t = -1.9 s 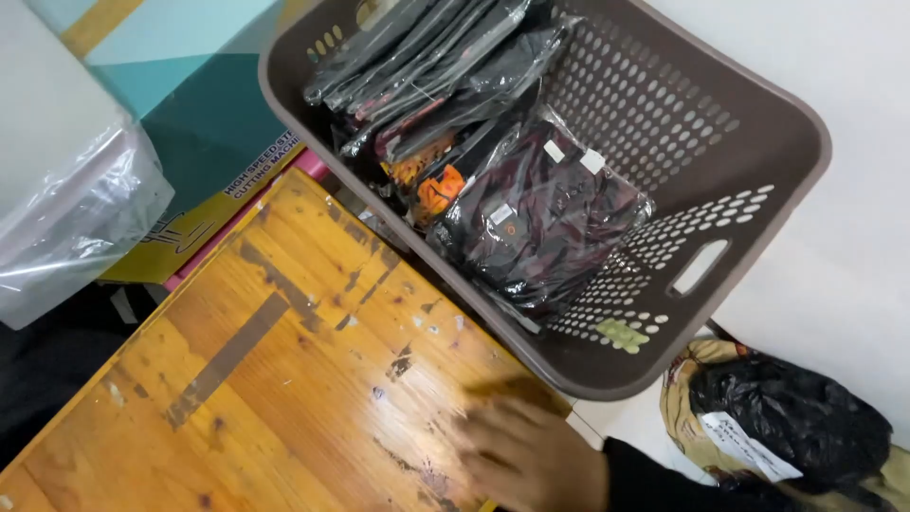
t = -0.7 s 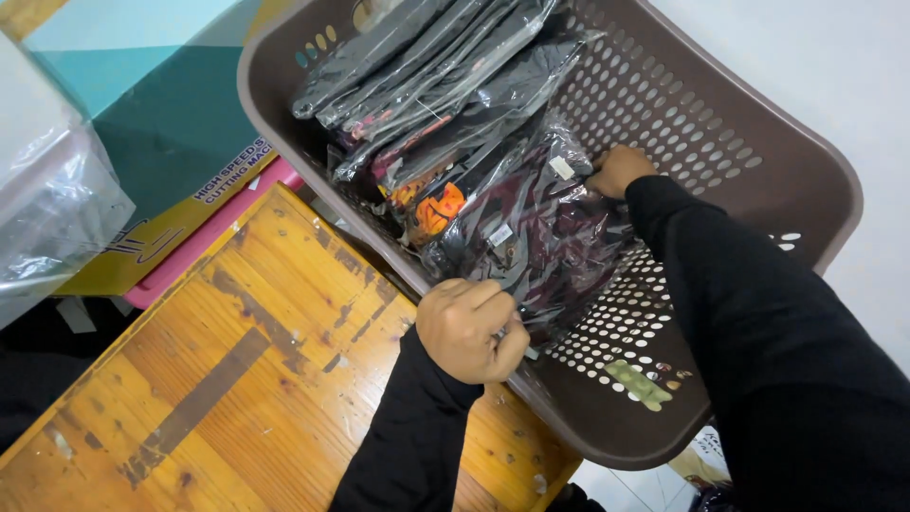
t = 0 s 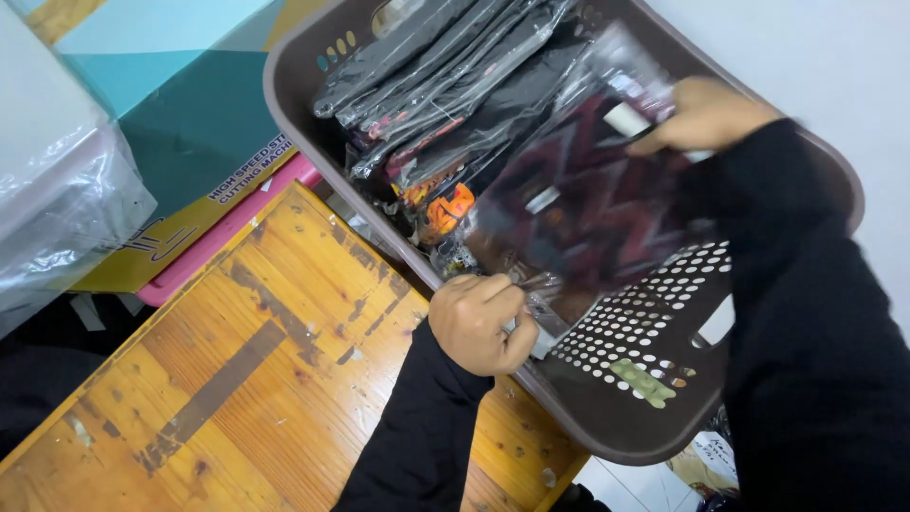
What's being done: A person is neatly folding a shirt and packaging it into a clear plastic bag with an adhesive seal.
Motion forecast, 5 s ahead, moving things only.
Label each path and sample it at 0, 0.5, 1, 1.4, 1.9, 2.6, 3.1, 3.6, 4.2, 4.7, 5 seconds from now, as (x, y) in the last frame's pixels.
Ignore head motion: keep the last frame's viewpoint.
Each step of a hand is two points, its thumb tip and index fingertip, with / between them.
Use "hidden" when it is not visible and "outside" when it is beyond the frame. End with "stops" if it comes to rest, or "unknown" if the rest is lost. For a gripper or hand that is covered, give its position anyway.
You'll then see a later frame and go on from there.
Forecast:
maroon zigzag shirt with grey back: (586, 192) (665, 137) (481, 321) (356, 470) outside outside outside outside outside outside outside
clear plastic bag with white stickers: (589, 185) (664, 130) (490, 316) (377, 453) outside outside outside outside outside stops
left hand: (517, 303)/(504, 324) (518, 302)/(506, 321) (334, 309)/(381, 229) (220, 423)/(205, 394) outside outside outside outside outside outside outside
right hand: (629, 152)/(654, 130) (691, 116)/(732, 93) (602, 379)/(614, 359) outside outside outside outside outside outside outside outside

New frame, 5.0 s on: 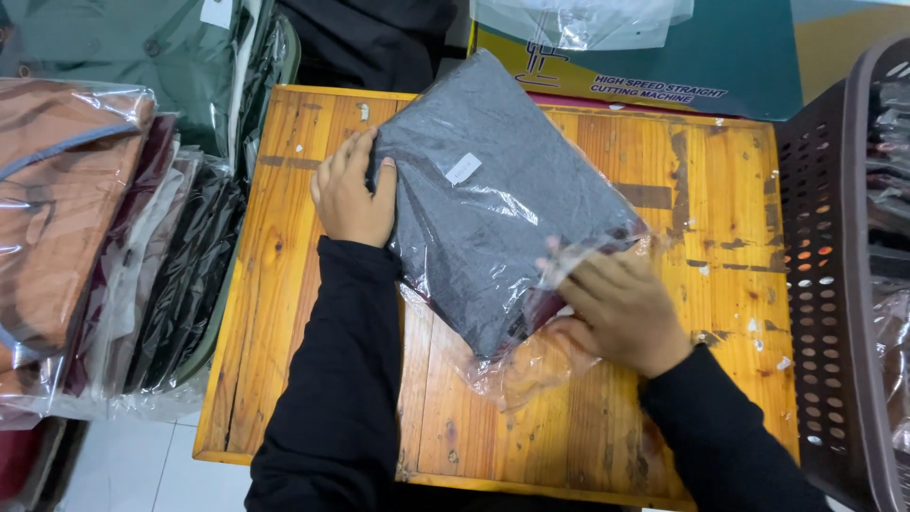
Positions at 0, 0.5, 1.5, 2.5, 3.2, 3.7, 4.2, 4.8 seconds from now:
maroon zigzag shirt with grey back: (498, 206) (507, 239) (637, 217) (645, 210) (643, 223) stops
clear plastic bag with white stickers: (500, 230) (469, 214) (405, 190) (419, 205) (315, 396) outside hidden hidden
left hand: (388, 161)/(375, 131) (368, 159)/(358, 133) (286, 177)/(278, 154) (460, 285)/(441, 222) (278, 460)/(203, 405) (30, 503)/outside (130, 368)/(105, 356) (144, 336)/(137, 330)
right hand: (543, 304)/(535, 269) (587, 336)/(541, 304) (741, 221)/(750, 218) (624, 274)/(636, 228) (364, 364)/(357, 338) outside (155, 433)/(126, 415) (160, 431)/(150, 410)

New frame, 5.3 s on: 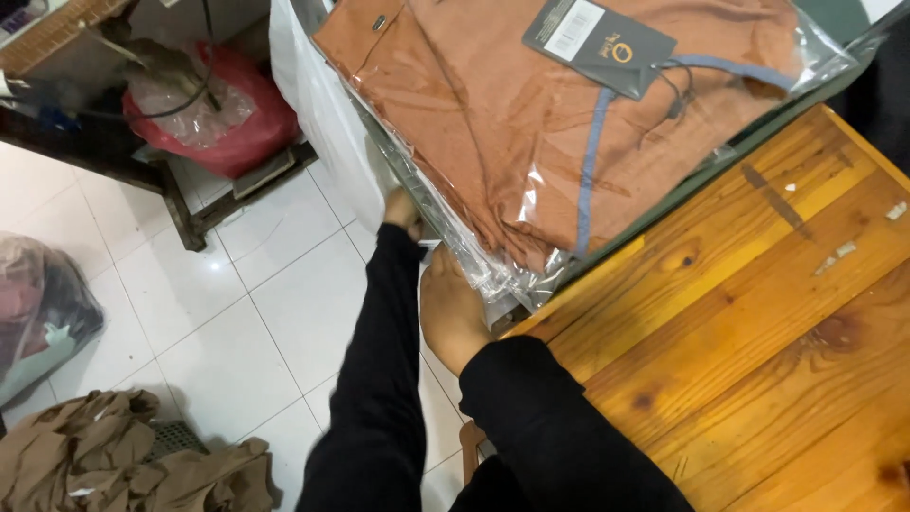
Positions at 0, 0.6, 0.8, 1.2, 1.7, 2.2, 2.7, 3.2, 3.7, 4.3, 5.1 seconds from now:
maroon zigzag shirt with grey back: outside outside outside outside outside outside (825, 509) (827, 505) outside (831, 511) outside
left hand: (415, 190)/(409, 167) (334, 274)/(332, 250) unknown
right hand: (433, 291)/(433, 270) (411, 354)/(418, 360) outside outside outside outside outside outside outside outside outside

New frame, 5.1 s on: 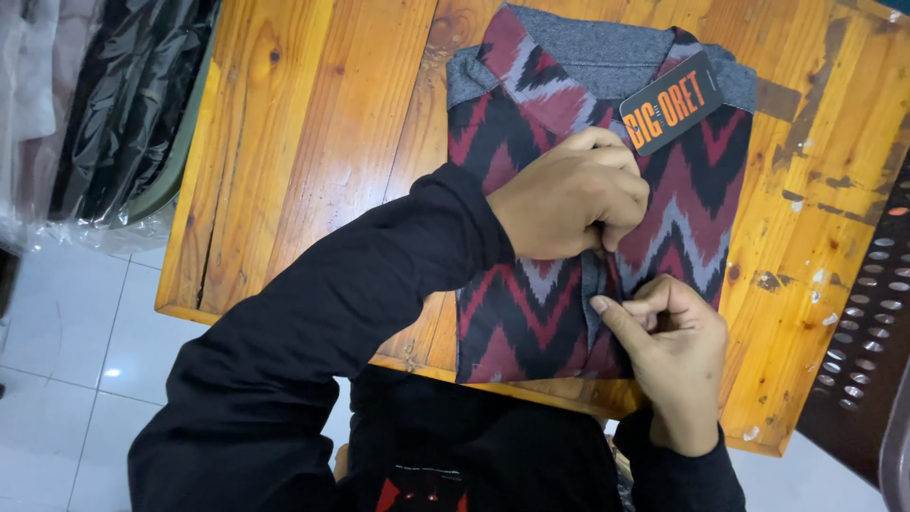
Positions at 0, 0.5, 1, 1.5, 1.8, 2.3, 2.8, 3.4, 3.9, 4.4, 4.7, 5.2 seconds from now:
maroon zigzag shirt with grey back: (597, 202) (592, 208) (590, 220) (595, 223) (604, 225) (594, 222) (596, 219) (606, 209) (605, 222) stops
left hand: (612, 225)/(598, 240) (624, 254)/(622, 259) (627, 275)/(631, 253) (634, 204)/(648, 170) (619, 156)/(630, 58) (537, 71)/(541, 14) (529, 61)/(520, 19) (586, 143)/(589, 142) (576, 174)/(575, 190) (577, 197)/(566, 214) stops
right hand: (601, 299)/(634, 329) (656, 288)/(661, 266) (646, 274)/(664, 278) (658, 266)/(656, 248) (676, 194)/(715, 106) (692, 97)/(688, 54) (699, 60)/(703, 34) (616, 144)/(634, 108) (624, 173)/(636, 158) (616, 198)/(640, 197) (612, 207)/(630, 199) (612, 204)/(630, 200)

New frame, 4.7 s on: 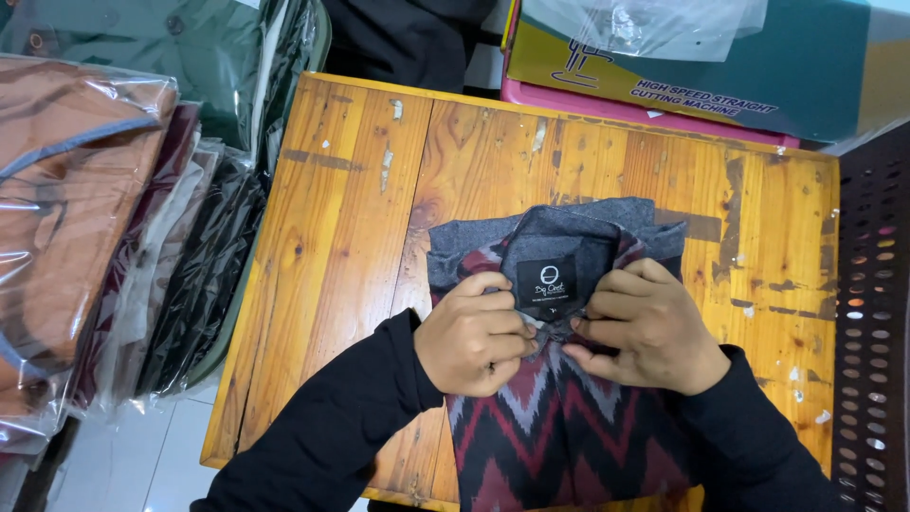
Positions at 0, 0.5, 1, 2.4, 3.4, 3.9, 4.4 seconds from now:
left hand: (528, 342)/(530, 351) (528, 342)/(531, 350) (526, 339)/(535, 346) (535, 336)/(551, 271) (532, 339)/(559, 298) (532, 335)/(557, 302) (547, 321)/(556, 299)
right hand: (564, 344)/(581, 333) (563, 341)/(582, 334) (559, 339)/(571, 319) (605, 354)/(611, 336) (535, 401)/(550, 355) (531, 416)/(551, 345) (551, 396)/(554, 350)

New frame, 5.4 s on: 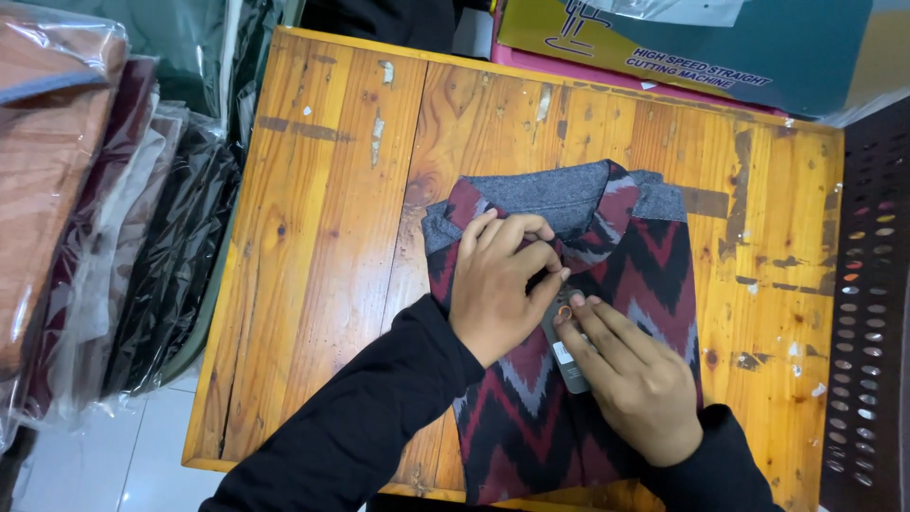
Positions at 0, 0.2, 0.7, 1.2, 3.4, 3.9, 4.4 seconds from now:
maroon zigzag shirt with grey back: (566, 330) (565, 330) (565, 329) (578, 338) (578, 323) (564, 334) (681, 367)
clear plastic bag with adhesive seal: hidden hidden hidden hidden (509, 272) (472, 238) (413, 249)
left hand: (561, 266)/(549, 275) (560, 268)/(544, 278) (550, 368)/(585, 273) (522, 263)/(515, 183) (312, 242)/(315, 253) (478, 357)/(489, 266) (324, 303)/(366, 234)
right hand: (579, 334)/(559, 320) (595, 361)/(557, 318) (552, 384)/(600, 296) (623, 339)/(653, 252) (576, 415)/(577, 403) (606, 352)/(667, 295) (746, 394)/(752, 324)

